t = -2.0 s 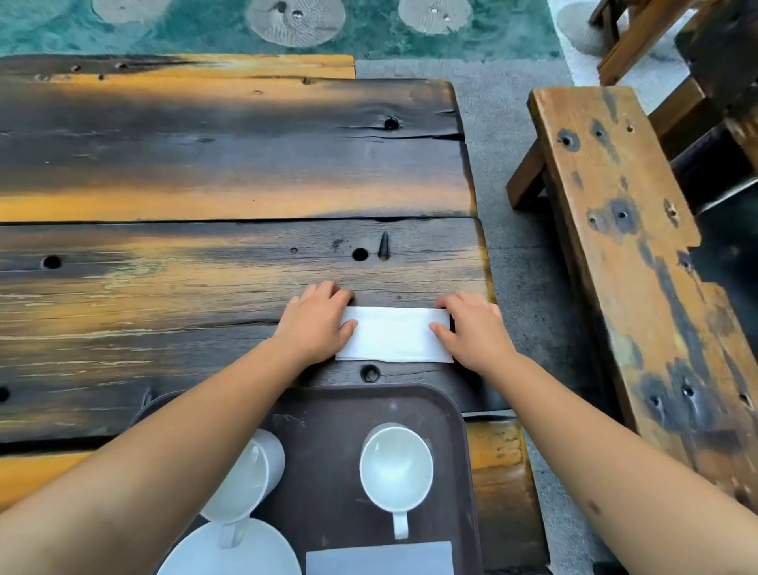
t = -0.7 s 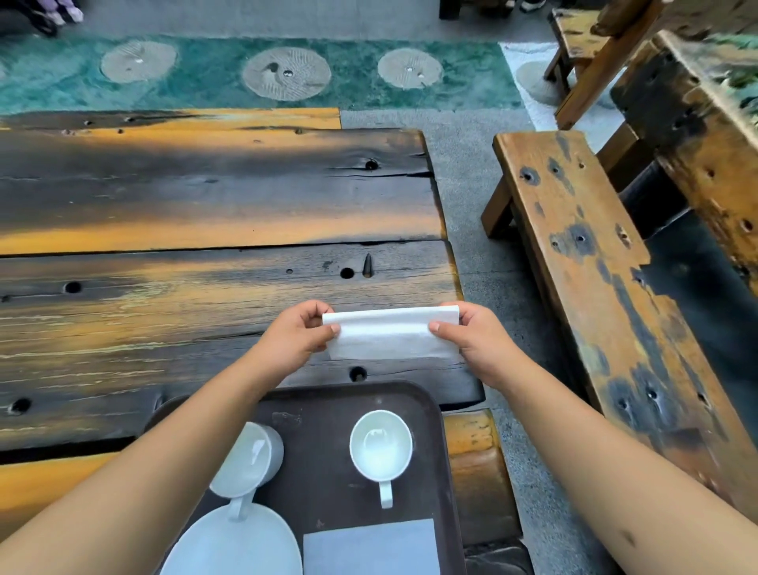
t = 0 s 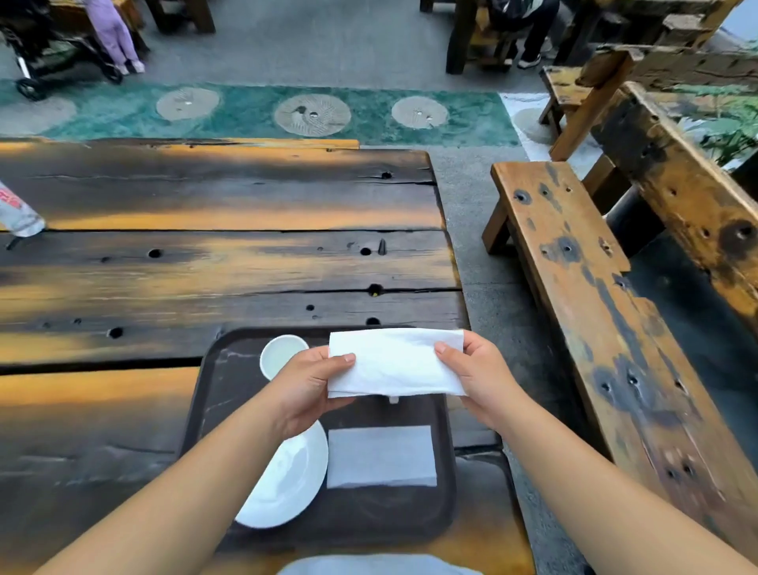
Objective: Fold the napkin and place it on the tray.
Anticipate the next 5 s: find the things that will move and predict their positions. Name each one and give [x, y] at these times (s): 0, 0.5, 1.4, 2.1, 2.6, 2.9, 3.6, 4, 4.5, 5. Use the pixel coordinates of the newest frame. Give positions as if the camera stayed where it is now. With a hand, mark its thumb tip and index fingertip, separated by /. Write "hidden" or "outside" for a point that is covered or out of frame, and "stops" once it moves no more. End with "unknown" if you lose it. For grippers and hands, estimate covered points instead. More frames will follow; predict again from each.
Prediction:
folded white paper napkin: [397, 362] [385, 440] [394, 484] [385, 462] [382, 461] [382, 452] stops
left hand: [356, 358]/[364, 356] [337, 445]/[348, 433] [344, 478]/[356, 471] [329, 463]/[334, 441] [333, 465]/[337, 435] [336, 465]/[333, 437] [352, 501]/[356, 467] [352, 506]/[361, 477] [353, 506]/[366, 474] [358, 512]/[370, 462]
right hand: [436, 347]/[429, 342] [434, 436]/[423, 428] [438, 483]/[432, 475] [428, 448]/[422, 445] [422, 447]/[419, 447] [422, 443]/[419, 441] [431, 459]/[437, 431] [409, 508]/[396, 461] [415, 513]/[400, 462] [417, 509]/[401, 457]

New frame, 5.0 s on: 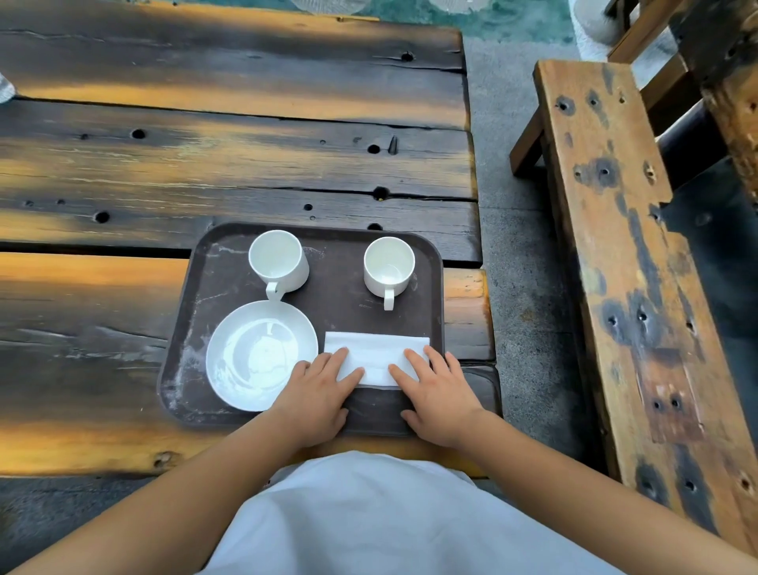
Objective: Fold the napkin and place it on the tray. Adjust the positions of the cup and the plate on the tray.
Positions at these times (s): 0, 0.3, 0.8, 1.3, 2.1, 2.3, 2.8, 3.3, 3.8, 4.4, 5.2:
white cup with handle: [388, 267] [388, 267] [388, 267] [388, 267] [388, 267] [388, 267] [388, 267] [388, 267] [388, 267] [391, 266] [369, 270]
left hand: [344, 406]/[359, 364] [340, 414]/[341, 356] [286, 427]/[267, 354] [241, 381]/[234, 319] [271, 278]/[259, 222] [274, 279]/[267, 225] [280, 281]/[272, 229] [286, 284]/[278, 232] [320, 266]/[303, 221] [388, 285]/[375, 237] [362, 288]/[350, 240]
right hand: [402, 409]/[391, 362] [370, 426]/[376, 358] [298, 439]/[322, 356] [265, 392]/[287, 328] [269, 277]/[301, 229] [274, 278]/[292, 232] [280, 279]/[293, 234] [289, 282]/[303, 237] [331, 286]/[347, 247] [389, 285]/[410, 238] [365, 288]/[385, 241]

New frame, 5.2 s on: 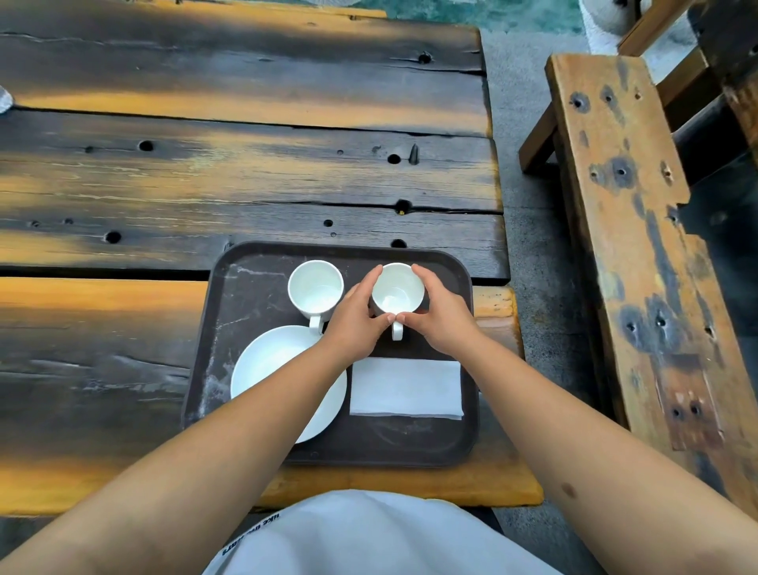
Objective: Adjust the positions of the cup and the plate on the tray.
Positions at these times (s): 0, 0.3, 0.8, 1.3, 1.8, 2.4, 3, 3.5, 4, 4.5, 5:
small white plate: [288, 382] [288, 382] [288, 382] [288, 382] [288, 382] [290, 384] [303, 388] [318, 379] stops
left hand: [393, 314]/[380, 263] [390, 311]/[378, 261] [388, 309]/[364, 260] [313, 405]/[299, 346] [275, 448]/[262, 379] [272, 438]/[273, 372] [281, 440]/[289, 382] [294, 430]/[302, 374] [295, 432]/[303, 374] [315, 450]/[328, 398] [314, 448]/[329, 396]
right hand: [397, 315]/[415, 264] [396, 313]/[415, 264] [391, 313]/[426, 255] [332, 415]/[346, 340] [317, 448]/[329, 370] [317, 426]/[314, 360] [326, 433]/[331, 373] [340, 425]/[346, 368] [339, 419]/[348, 360] [375, 441]/[382, 389] [379, 440]/[382, 385]

